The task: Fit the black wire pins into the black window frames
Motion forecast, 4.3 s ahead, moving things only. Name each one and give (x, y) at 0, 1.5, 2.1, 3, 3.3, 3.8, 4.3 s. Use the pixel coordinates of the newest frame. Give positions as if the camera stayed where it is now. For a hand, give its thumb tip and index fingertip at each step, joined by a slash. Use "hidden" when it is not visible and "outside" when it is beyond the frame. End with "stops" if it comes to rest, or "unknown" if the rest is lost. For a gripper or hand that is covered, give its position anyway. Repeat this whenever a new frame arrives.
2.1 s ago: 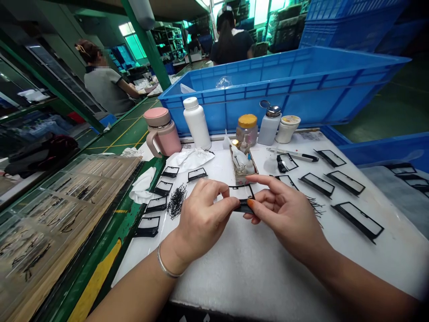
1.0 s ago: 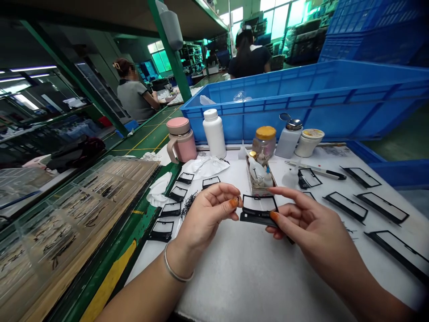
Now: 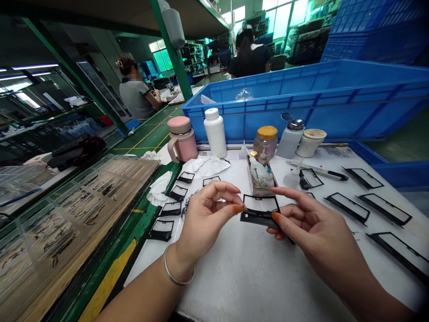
left hand: (244, 205)/(239, 193) (244, 214)/(246, 199) (249, 216)/(258, 197) (246, 214)/(259, 193) (246, 215)/(262, 195) (247, 215)/(264, 198) (247, 214)/(259, 193)
right hand: (271, 210)/(271, 190) (271, 211)/(270, 191) (270, 218)/(265, 199) (265, 221)/(260, 213) (266, 222)/(260, 216) stops

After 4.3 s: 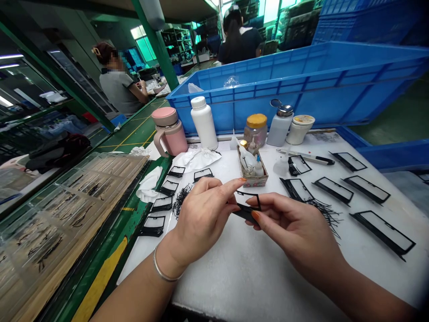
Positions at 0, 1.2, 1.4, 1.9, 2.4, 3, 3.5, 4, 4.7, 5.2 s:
left hand: (234, 204)/(244, 182) (211, 184)/(209, 174) (210, 186)/(208, 173) (212, 187)/(210, 175) (219, 197)/(222, 182) (221, 200)/(220, 175) (221, 203)/(218, 174) (220, 205)/(217, 174) (224, 204)/(229, 184) (224, 200)/(238, 200)
right hand: (252, 213)/(247, 206) (253, 205)/(251, 196) (252, 205)/(250, 197) (251, 207)/(249, 198) (253, 205)/(249, 197) (249, 206)/(249, 198) (249, 208)/(250, 199) (251, 210)/(251, 199) (251, 206)/(250, 197) (252, 202)/(249, 195)

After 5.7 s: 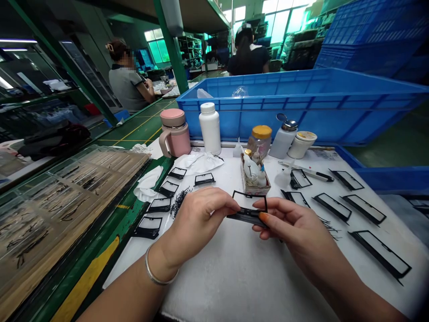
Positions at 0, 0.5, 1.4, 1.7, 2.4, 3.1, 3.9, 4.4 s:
black window frame: (249, 207) (252, 210) (252, 212) (252, 213) (251, 214) (250, 215) (256, 219) (258, 217)
left hand: (232, 204)/(240, 211) (239, 211)/(247, 217) (241, 215)/(245, 218) (239, 217)/(243, 221) (235, 215)/(242, 220) (238, 216)/(240, 220) (241, 216)/(247, 223) (245, 214)/(243, 206)
right hand: (256, 210)/(252, 205) (257, 210)/(251, 208) (254, 215)/(249, 212) (254, 216)/(248, 212) (255, 218)/(249, 213) (253, 221)/(248, 214) (250, 223)/(250, 218) (254, 220)/(254, 216)

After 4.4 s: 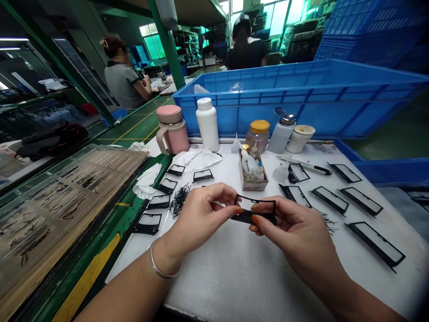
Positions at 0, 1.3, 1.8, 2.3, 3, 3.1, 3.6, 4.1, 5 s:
black window frame: (255, 210) (253, 205) (253, 205) (250, 204) (249, 209) (249, 209) (246, 210) (251, 210) (246, 205)
left hand: (241, 208)/(239, 200) (243, 207)/(238, 208) (242, 206)/(237, 208) (246, 206)/(242, 189) (250, 213)/(246, 197) (250, 213)/(247, 197) (249, 215)/(245, 197) (247, 208)/(248, 194) (243, 202)/(239, 186)
right hand: (250, 214)/(251, 210) (252, 210)/(249, 208) (252, 209)/(250, 207) (257, 201)/(247, 203) (255, 209)/(245, 210) (255, 210)/(245, 210) (254, 209)/(245, 208) (266, 209)/(251, 202) (249, 211)/(257, 226)

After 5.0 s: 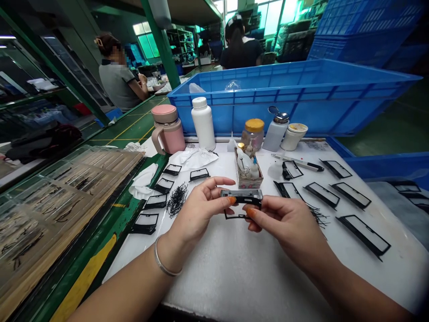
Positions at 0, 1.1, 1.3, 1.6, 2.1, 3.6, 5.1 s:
black window frame: (241, 202) (242, 201) (241, 201) (240, 202) (240, 203) (260, 192) (252, 197)
black wire pin: hidden (238, 225) hidden hidden hidden hidden (221, 201)
left hand: (238, 198)/(234, 183) (238, 197)/(239, 189) (238, 197)/(239, 190) (237, 198)/(238, 190) (237, 198)/(238, 188) (229, 194)/(236, 185) (224, 200)/(225, 190)
right hand: (244, 207)/(251, 222) (247, 208)/(248, 217) (247, 208)/(249, 219) (247, 208)/(245, 215) (246, 205)/(243, 208) (266, 187)/(265, 175) (258, 192)/(256, 181)

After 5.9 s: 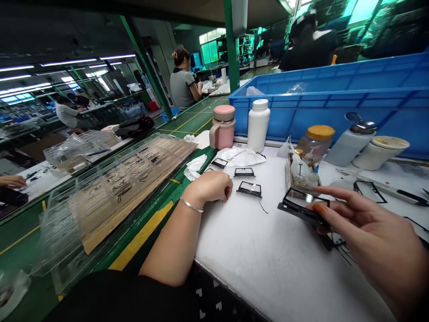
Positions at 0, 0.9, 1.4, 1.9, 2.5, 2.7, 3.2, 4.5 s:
black window frame: (305, 207) (302, 208) (300, 208) (301, 209) (304, 206) (305, 208) (302, 207) (312, 218)
left hand: (221, 197)/(227, 200) (266, 194)/(271, 196) (273, 202)/(286, 200) (284, 207)/(294, 209) (283, 206)/(293, 193) (286, 207)/(292, 191) (281, 205)/(294, 187) (291, 212)/(311, 205)
right hand: (314, 204)/(314, 188) (309, 202)/(307, 191) (310, 203)/(306, 193) (308, 204)/(303, 193) (306, 210)/(302, 192) (304, 211)/(301, 192) (305, 215)/(302, 192) (306, 222)/(309, 203)

